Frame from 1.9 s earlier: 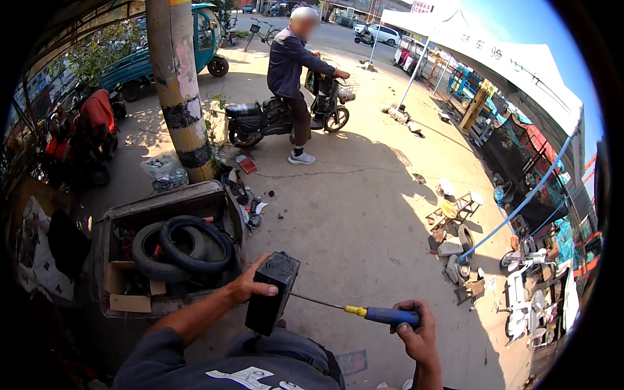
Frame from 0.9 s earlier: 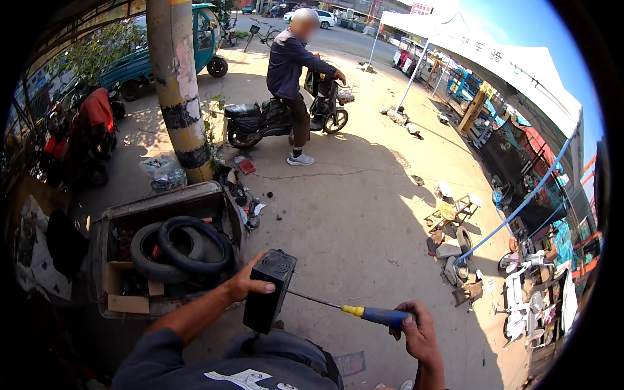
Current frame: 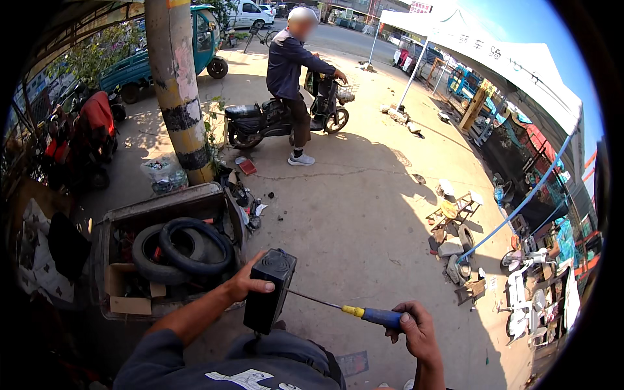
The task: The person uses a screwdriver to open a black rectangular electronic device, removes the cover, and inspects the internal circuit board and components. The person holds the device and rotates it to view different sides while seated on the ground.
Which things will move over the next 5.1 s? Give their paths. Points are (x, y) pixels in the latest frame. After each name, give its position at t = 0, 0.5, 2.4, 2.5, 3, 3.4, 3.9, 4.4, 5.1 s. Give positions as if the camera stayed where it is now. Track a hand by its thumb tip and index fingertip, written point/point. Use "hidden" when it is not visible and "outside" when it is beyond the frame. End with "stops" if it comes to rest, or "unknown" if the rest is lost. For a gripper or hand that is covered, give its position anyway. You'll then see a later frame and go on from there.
black rectangular battery charger with cables: (269, 291) (272, 290) (279, 272) (279, 271) (279, 268) (282, 269) (293, 273) (298, 285) (295, 280)
blue and yellow screwdriver: (354, 311) (359, 309) (370, 291) (369, 291) (369, 294) (374, 292) (390, 319) (340, 299) (344, 306)
left hand: (272, 287)/(280, 256) (274, 287)/(282, 257) (279, 264)/(290, 235) (279, 263)/(291, 234) (278, 259)/(290, 232) (280, 259)/(291, 232) (292, 267)/(303, 236) (302, 281)/(308, 249) (296, 272)/(305, 246)
right hand: (393, 325)/(396, 314) (400, 317)/(402, 305) (428, 295)/(417, 283) (422, 300)/(418, 286) (414, 312)/(418, 287) (416, 312)/(423, 292) (388, 298)/(393, 295) (319, 279)/(318, 285) (337, 277)/(335, 281)

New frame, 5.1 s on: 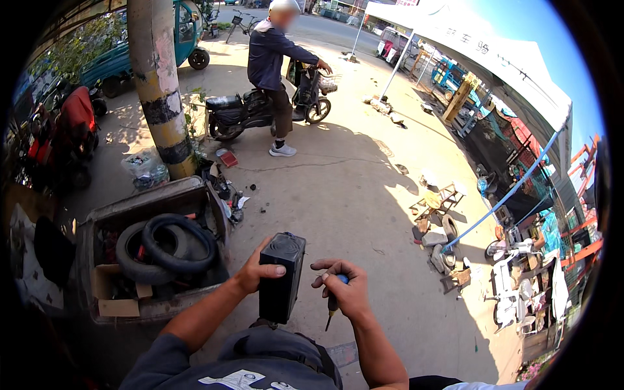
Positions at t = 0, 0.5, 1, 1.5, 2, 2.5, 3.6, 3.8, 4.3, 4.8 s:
black rectangular battery charger with cables: (282, 278) (274, 269) (283, 272) (289, 275) (296, 294) (289, 291) (291, 292) (292, 287) (295, 287) (310, 284)
blue and yellow screwdriver: (333, 302) (327, 308) (326, 295) (340, 299) (349, 316) (326, 325) (327, 299) (330, 297) (323, 322) (321, 321)
left hand: (282, 270)/(290, 242) (262, 254)/(282, 240) (279, 264)/(292, 236) (279, 262)/(291, 246) (279, 285)/(284, 270) (273, 283)/(277, 276) (283, 284)/(290, 273) (282, 279)/(291, 267) (283, 280)/(298, 262) (303, 289)/(310, 278)
right hand: (325, 274)/(322, 278) (329, 258)/(327, 257) (308, 241)/(307, 252) (339, 254)/(336, 256) (348, 284)/(344, 285) (331, 303)/(328, 304) (320, 280)/(319, 280) (319, 281)/(316, 277) (314, 309)/(307, 298) (315, 303)/(309, 298)

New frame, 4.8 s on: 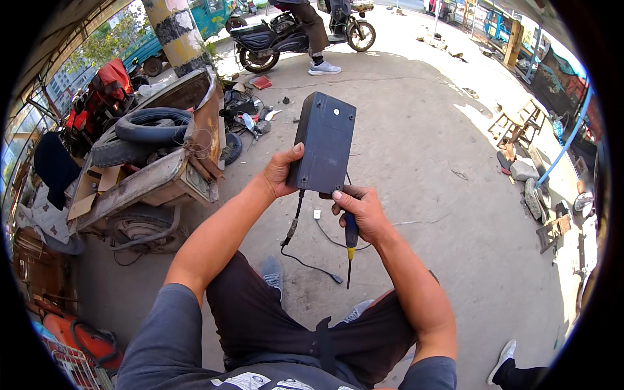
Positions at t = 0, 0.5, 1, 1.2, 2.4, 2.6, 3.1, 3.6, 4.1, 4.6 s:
black rectangular battery charger with cables: (323, 143) (300, 143) (287, 140) (287, 140) (293, 146) (288, 146) (289, 148) (293, 159) (290, 153) (291, 154)
blue and yellow screwdriver: (351, 250) (392, 178) (384, 176) (380, 178) (375, 183) (374, 182) (373, 193) (367, 200) (364, 195) (365, 195)
left hand: (299, 141)/(327, 144) (290, 150)/(309, 147) (285, 149)/(299, 139) (286, 150)/(299, 139) (287, 151)/(303, 143) (281, 151)/(300, 143) (281, 154)/(300, 147) (286, 166)/(303, 151) (286, 157)/(300, 149) (287, 156)/(302, 152)
right hand: (334, 193)/(329, 192) (435, 170)/(423, 168) (432, 171)/(422, 171) (429, 170)/(418, 170) (409, 185)/(412, 177) (410, 179)/(410, 180) (406, 196)/(404, 196) (396, 203)/(394, 205) (392, 204)/(391, 198) (392, 209)/(394, 194)

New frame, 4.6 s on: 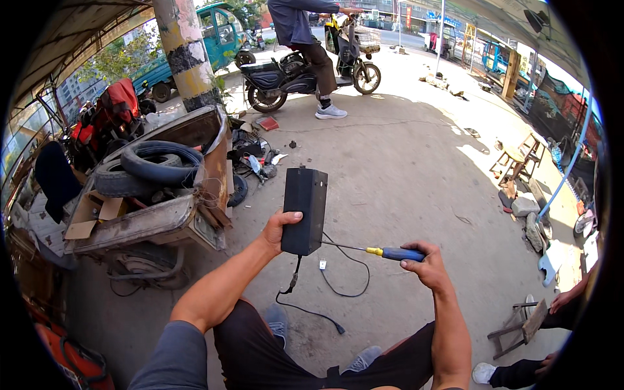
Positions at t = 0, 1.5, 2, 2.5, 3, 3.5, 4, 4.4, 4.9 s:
right hand: (401, 265)/(403, 250) (414, 242)/(412, 249) (411, 248)/(416, 239) (412, 246)/(414, 241) (409, 252)/(416, 244) (411, 250)/(415, 242) (409, 250)/(413, 247) stops

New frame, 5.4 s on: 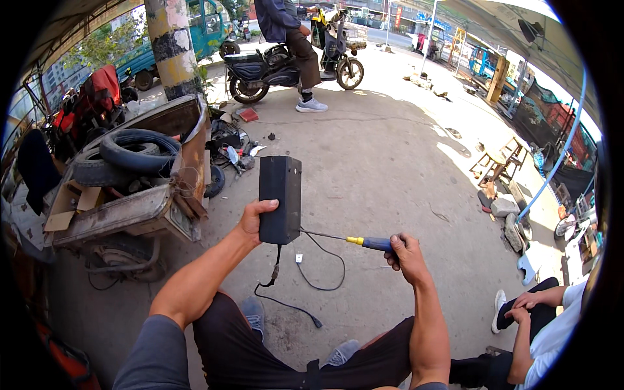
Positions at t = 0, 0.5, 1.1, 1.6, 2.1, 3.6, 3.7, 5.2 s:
right hand: (390, 240)/(390, 244) (387, 241)/(389, 242) (392, 241)/(394, 236) (390, 244)/(396, 237) (390, 243)/(394, 241) (394, 237)/(393, 237) (392, 239)/(392, 238) (396, 237)/(395, 230)

